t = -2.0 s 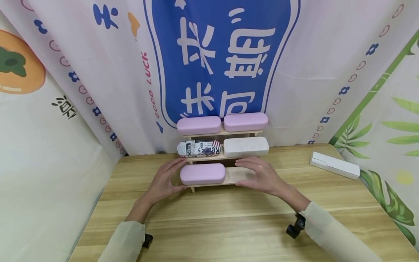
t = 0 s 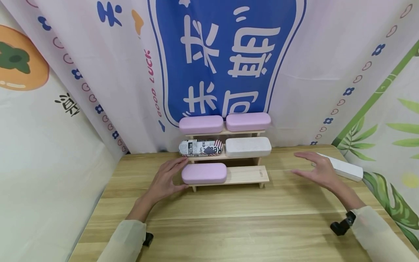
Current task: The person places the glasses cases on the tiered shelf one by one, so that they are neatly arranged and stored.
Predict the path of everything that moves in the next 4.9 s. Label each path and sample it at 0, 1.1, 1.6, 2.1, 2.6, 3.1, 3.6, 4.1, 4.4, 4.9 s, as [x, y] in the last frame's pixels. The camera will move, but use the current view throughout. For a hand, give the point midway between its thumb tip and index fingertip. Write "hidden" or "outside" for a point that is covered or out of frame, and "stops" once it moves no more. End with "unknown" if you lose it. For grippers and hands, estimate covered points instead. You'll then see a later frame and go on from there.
white rectangular glasses case: [338, 167] [338, 165] [336, 166] [336, 166] [336, 166] [337, 170] [338, 171] [338, 175] [335, 175] [327, 174]
right hand: [288, 163] [312, 162] [319, 163] [322, 163] [324, 164] [322, 169] [323, 171] [323, 174] [321, 174] [313, 173]

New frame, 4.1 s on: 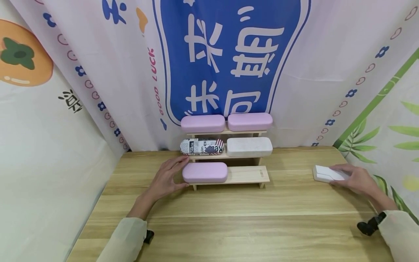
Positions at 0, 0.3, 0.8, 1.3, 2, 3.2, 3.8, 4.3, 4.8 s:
white rectangular glasses case: [338, 176] [336, 176] [328, 175] [320, 175] [309, 174] [290, 174] [280, 174] [274, 174] [268, 173]
right hand: [323, 175] [322, 175] [314, 174] [306, 174] [296, 174] [279, 175] [269, 176] [263, 175] [257, 174]

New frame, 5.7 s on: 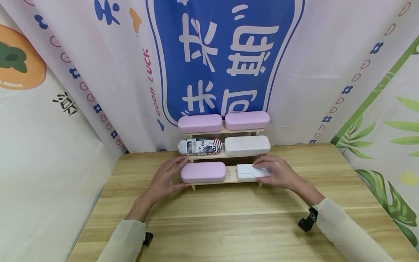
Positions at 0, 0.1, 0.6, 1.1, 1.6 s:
white rectangular glasses case: [259, 172] [258, 172] [254, 171] [252, 170] [250, 170]
right hand: [249, 173] [249, 174] [244, 173] [242, 172] [241, 172]

